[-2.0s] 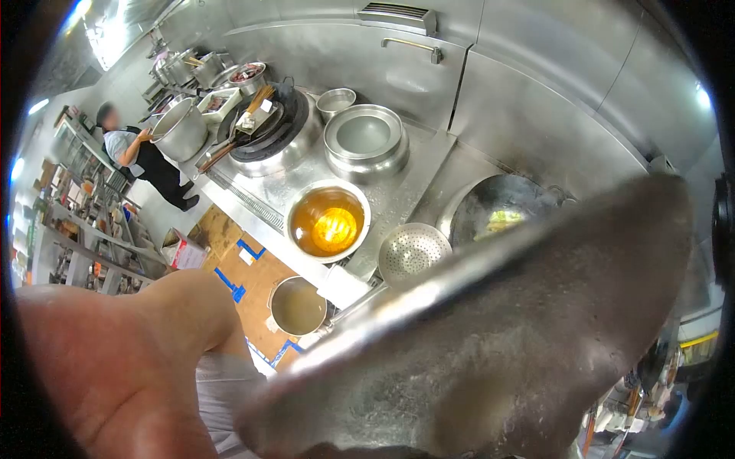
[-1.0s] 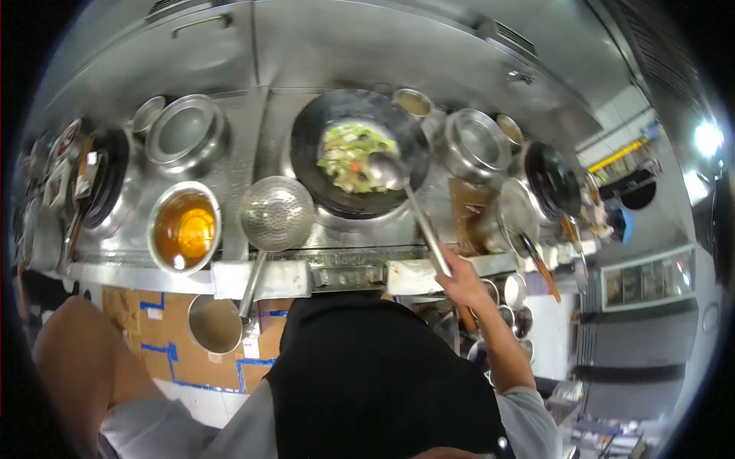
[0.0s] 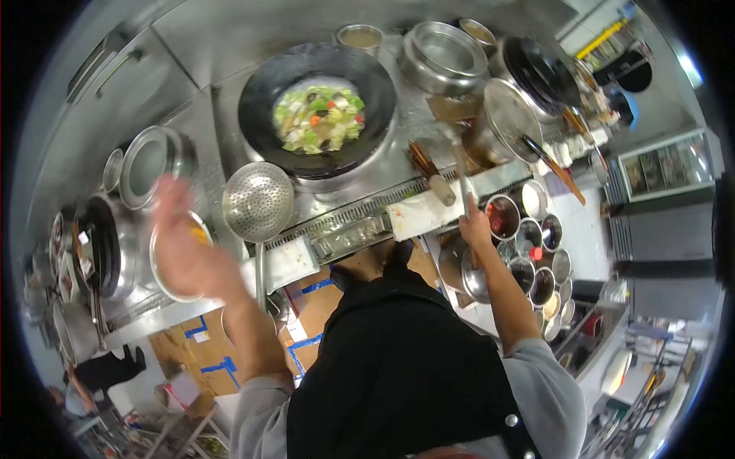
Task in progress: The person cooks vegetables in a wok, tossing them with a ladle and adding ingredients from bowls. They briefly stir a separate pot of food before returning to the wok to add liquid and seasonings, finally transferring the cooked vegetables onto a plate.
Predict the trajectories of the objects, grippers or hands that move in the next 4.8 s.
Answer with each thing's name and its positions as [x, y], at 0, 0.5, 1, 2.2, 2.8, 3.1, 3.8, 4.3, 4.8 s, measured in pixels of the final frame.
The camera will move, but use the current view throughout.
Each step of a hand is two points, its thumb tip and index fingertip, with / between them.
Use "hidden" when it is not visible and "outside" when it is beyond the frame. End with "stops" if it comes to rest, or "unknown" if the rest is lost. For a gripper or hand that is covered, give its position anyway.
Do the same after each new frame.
steel ladle with wooden handle: [462, 174] [520, 220] [561, 255] [550, 236] [545, 233] [549, 231] [557, 233] [579, 240] [462, 180]
left hand: [185, 219]/[165, 193] [378, 229]/[365, 205] [508, 253]/[507, 247] [529, 206]/[529, 182] [528, 205]/[529, 181] [528, 206]/[530, 182] [532, 205]/[530, 184] [418, 347]/[410, 338] [358, 292]/[355, 289]
right hand: [464, 216]/[472, 192] [514, 289]/[519, 277] [546, 297]/[550, 293] [546, 275]/[548, 273] [539, 274]/[540, 272] [542, 271]/[541, 270] [550, 265]/[552, 265] [579, 270]/[578, 272] [493, 225]/[483, 231]

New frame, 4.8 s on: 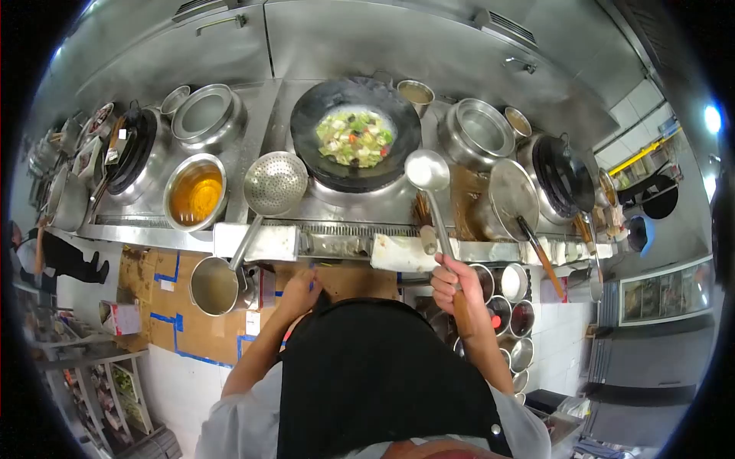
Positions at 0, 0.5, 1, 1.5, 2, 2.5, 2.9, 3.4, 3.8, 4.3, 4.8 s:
steel ladle with wooden handle: [434, 209] [381, 164] [364, 150] [367, 143] [368, 139] [365, 164] [367, 162] [360, 152] [350, 151] [364, 141] [381, 135]
left hand: [318, 283]/[317, 280] [336, 182]/[333, 180] [339, 182]/[338, 177] [289, 250]/[285, 248] [267, 248]/[264, 248] [278, 237]/[274, 237] [281, 233]/[277, 234] [277, 237]/[272, 238] [278, 234]/[273, 234] [277, 235]/[272, 235] [329, 188]/[326, 180]
right hand: [449, 257]/[438, 258] [378, 202]/[382, 199] [376, 187]/[375, 176] [372, 179]/[373, 168] [366, 176]/[369, 164] [363, 198]/[371, 181] [366, 199]/[376, 181] [366, 190]/[370, 176] [362, 184]/[363, 173] [367, 177]/[373, 162] [377, 184]/[391, 161]

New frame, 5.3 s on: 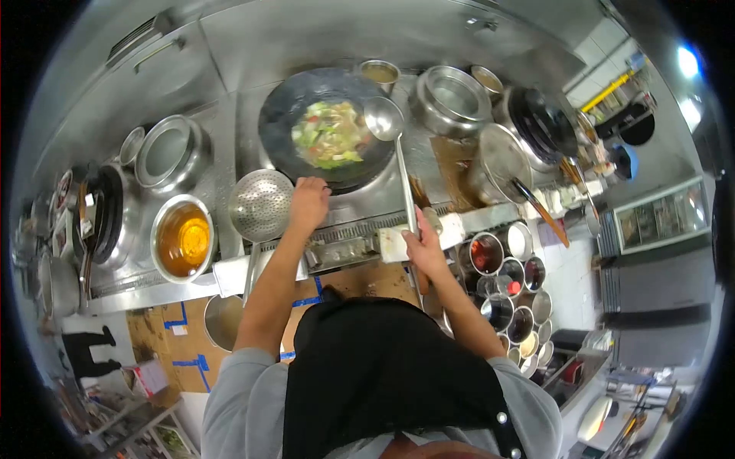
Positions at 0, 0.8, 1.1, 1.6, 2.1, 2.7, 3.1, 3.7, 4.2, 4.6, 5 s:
steel ladle with wooden handle: [403, 170] [537, 282] [530, 281] [534, 282] [545, 279] [416, 187] [351, 173] [349, 138] [362, 155] [359, 162] [357, 163]
left hand: [325, 192]/[322, 189] [416, 292]/[414, 276] [413, 311]/[414, 295] [419, 316]/[422, 300] [423, 304]/[424, 288] [326, 270]/[323, 256] [287, 273]/[280, 263] [285, 265]/[278, 254] [282, 263]/[275, 253] [276, 271]/[269, 261] [275, 275]/[267, 264]
right hand: [405, 236]/[416, 209] [528, 310]/[536, 297] [521, 312]/[529, 298] [527, 306]/[527, 297] [550, 306]/[549, 303] [439, 234]/[432, 216] [363, 213]/[367, 188] [364, 181]/[365, 160] [367, 197]/[369, 171] [362, 203]/[367, 176] [361, 206]/[366, 179]

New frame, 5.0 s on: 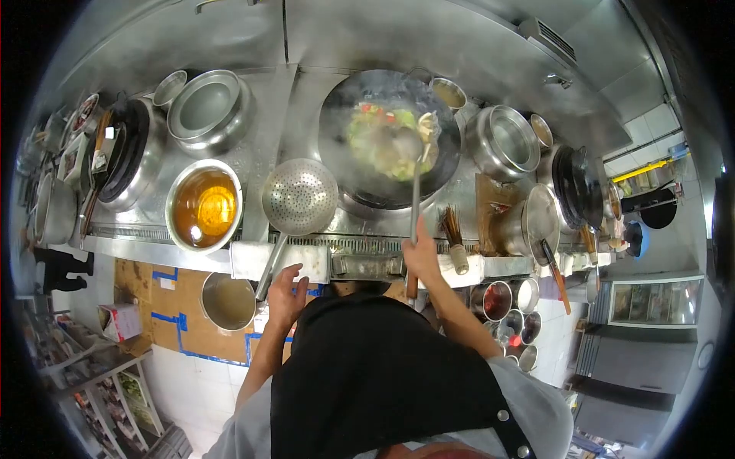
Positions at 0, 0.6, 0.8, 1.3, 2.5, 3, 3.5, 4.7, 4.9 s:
steel ladle with wooden handle: [416, 189] [404, 176] [423, 186] [397, 183] [408, 174] [429, 174] [427, 211] [463, 265] [463, 265]
black wok with vegetables: [389, 135] [389, 135] [389, 135] [390, 138] [390, 139] [391, 140] [391, 155] [381, 232] [381, 232]
left hand: [306, 280]/[301, 267] [339, 266]/[336, 262] [367, 259]/[364, 256] [385, 215]/[380, 211] [382, 212]/[379, 209] [383, 212]/[376, 209] [384, 234]/[378, 232] [434, 371]/[434, 362] [422, 391]/[425, 381]
right hand: [408, 233]/[420, 208] [415, 216]/[418, 196] [413, 230]/[426, 206] [404, 227]/[410, 205] [419, 217]/[423, 197] [422, 222]/[432, 196] [427, 275]/[443, 251] [485, 433]/[484, 432] [518, 415]/[514, 414]

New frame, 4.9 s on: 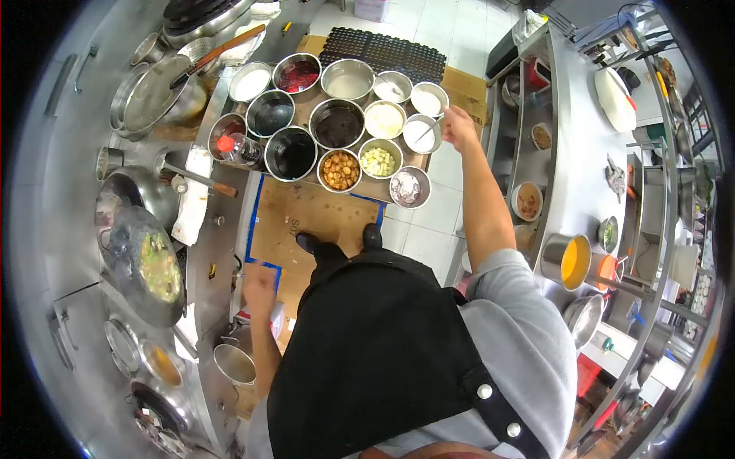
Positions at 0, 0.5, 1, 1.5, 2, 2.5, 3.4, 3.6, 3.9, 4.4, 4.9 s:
small metal seasoning spoon: [430, 129] [432, 138] [398, 90] [402, 91] [200, 145] [162, 220] hidden hidden hidden hidden hidden
left hand: [269, 274]/[262, 265] [298, 330]/[294, 330] [285, 296]/[283, 295] [299, 334]/[298, 333] [271, 329]/[270, 328] [282, 360]/[287, 362] [297, 360]/[294, 358] [342, 424]/[345, 422] outside [552, 455]/[555, 453] [517, 370]/[526, 361]
right hand: [443, 110]/[446, 113] [437, 142]/[437, 142] [414, 87]/[409, 90] [423, 92]/[418, 93] [231, 132]/[230, 130] [175, 216]/[175, 212] [261, 220]/[246, 204] [302, 318]/[290, 317] [350, 380]/[343, 380] [402, 401]/[402, 395] [428, 410]/[423, 409]

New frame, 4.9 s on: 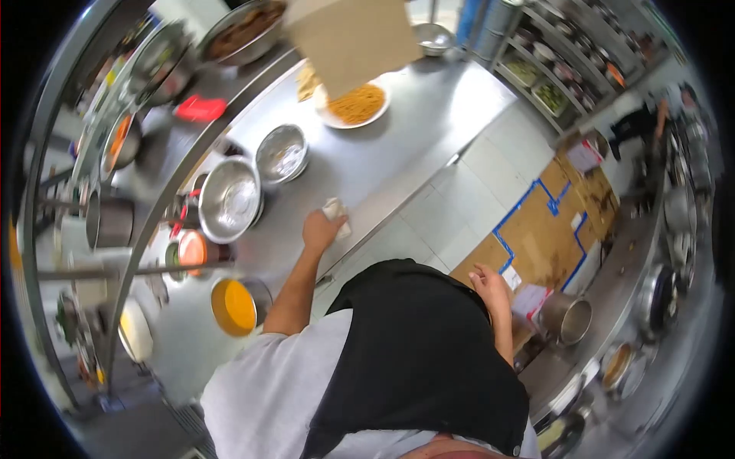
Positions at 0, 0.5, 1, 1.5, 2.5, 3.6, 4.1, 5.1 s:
steel ladle with wooden handle: hidden hidden hidden hidden outside [552, 454] [545, 458] outside
black wok with vegetables: [559, 434] [559, 434] [559, 434] [559, 434] [559, 434] outside outside outside
crumpled white cloth: [336, 216] [507, 234] [404, 125] [394, 180] [554, 390] [571, 439] [567, 442] [567, 445]
white plate of fried noodles: [354, 102] [354, 102] [357, 99] [371, 142] hidden hidden hidden hidden
left hand: [343, 217]/[325, 214] [503, 233]/[507, 221] [398, 132]/[389, 122] [386, 191]/[385, 180] [558, 390]/[552, 387] [567, 442]/[567, 442] [564, 445]/[564, 444] [570, 444]/[567, 441]
right hand: [472, 275]/[476, 266] [515, 375]/[519, 374] [499, 369]/[501, 367] [492, 328]/[497, 321] outside outside outside outside

